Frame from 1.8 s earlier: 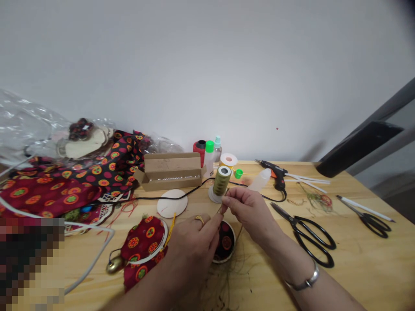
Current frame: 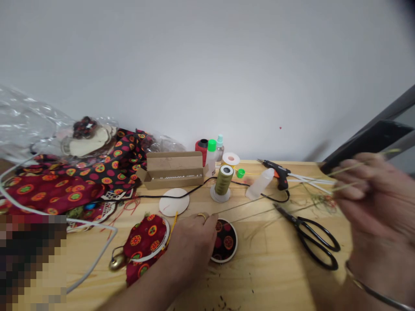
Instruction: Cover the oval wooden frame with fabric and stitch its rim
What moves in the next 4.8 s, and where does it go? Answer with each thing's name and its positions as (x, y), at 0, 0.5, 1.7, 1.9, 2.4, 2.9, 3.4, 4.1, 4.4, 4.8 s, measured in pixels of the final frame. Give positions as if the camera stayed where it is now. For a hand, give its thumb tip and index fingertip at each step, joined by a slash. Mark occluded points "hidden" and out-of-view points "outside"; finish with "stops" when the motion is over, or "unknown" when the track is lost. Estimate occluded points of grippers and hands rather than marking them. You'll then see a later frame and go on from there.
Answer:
length of olive green thread: (279, 194) (244, 190) (220, 208) (220, 208) (218, 208) (208, 214) (210, 209) (221, 208) (221, 206) (216, 205)
left hand: (207, 226)/(216, 218) (206, 206)/(214, 194) (221, 210)/(225, 210) (221, 210)/(224, 213) (219, 209)/(219, 214) (209, 200)/(210, 211) (210, 201)/(207, 207) (224, 216)/(227, 223) (221, 213)/(225, 217) (222, 208)/(224, 212)

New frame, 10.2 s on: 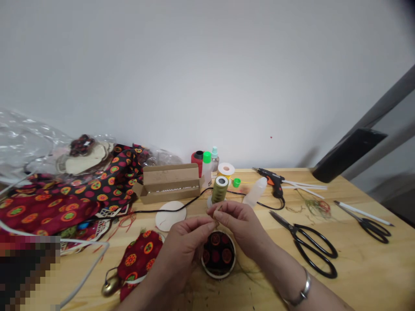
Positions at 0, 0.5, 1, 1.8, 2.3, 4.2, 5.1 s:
left hand: (217, 224)/(219, 225) (220, 224)/(222, 222) (212, 221)/(211, 234) (218, 222)/(219, 231) (219, 224)/(220, 232) (216, 220)/(220, 226) (215, 222)/(219, 227)

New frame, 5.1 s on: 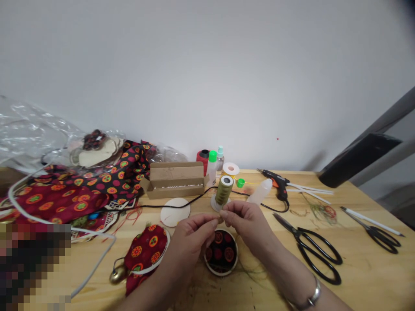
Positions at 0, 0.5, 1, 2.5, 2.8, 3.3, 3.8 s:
left hand: (220, 220)/(223, 225) (223, 220)/(225, 219) (218, 220)/(220, 221) (216, 225)/(214, 223) (214, 231)/(215, 227) (214, 234)/(220, 234) (215, 238)/(229, 232)
right hand: (221, 213)/(224, 219) (222, 212)/(224, 217) (222, 210)/(226, 218) (224, 209)/(226, 216) (224, 209)/(227, 217) stops

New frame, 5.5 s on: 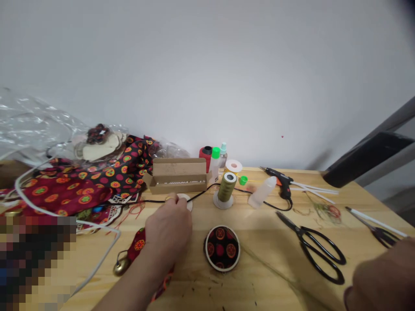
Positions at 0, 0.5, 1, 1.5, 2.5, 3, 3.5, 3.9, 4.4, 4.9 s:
length of olive green thread: (256, 257) (220, 210) (221, 211) (220, 213) (220, 215) (222, 215) (221, 214) (220, 216) (214, 225) (215, 221)
left hand: (183, 206)/(185, 207) (217, 214)/(227, 206) (222, 216)/(229, 212) (222, 216)/(226, 215) (224, 218)/(230, 222) (226, 221)/(230, 217) (226, 220)/(229, 218) (220, 213)/(220, 222) (214, 208)/(215, 218) (215, 207)/(211, 211)

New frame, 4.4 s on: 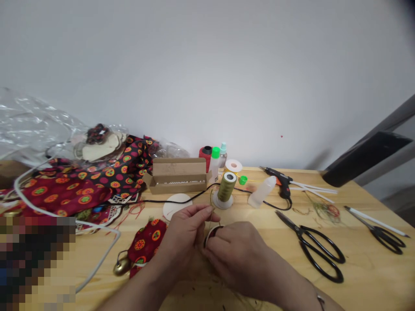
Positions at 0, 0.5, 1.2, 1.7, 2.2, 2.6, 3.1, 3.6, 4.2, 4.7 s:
length of olive green thread: (214, 225) (215, 221) (221, 211) (221, 214) (225, 215) stops
left hand: (215, 208)/(215, 217) (215, 207)/(212, 211) (222, 215)/(223, 223) (224, 217)/(227, 219) (228, 218)/(230, 222) (231, 225)/(232, 224) (230, 222)/(232, 225) (227, 219)/(229, 224) stops
right hand: (215, 252)/(214, 260) (249, 216)/(239, 224) (220, 208)/(215, 217) (221, 211)/(223, 215) (225, 208)/(227, 215) (224, 209)/(224, 216) (223, 210)/(226, 218) (224, 204)/(222, 216) (223, 214)/(226, 219) (223, 212)/(228, 216)

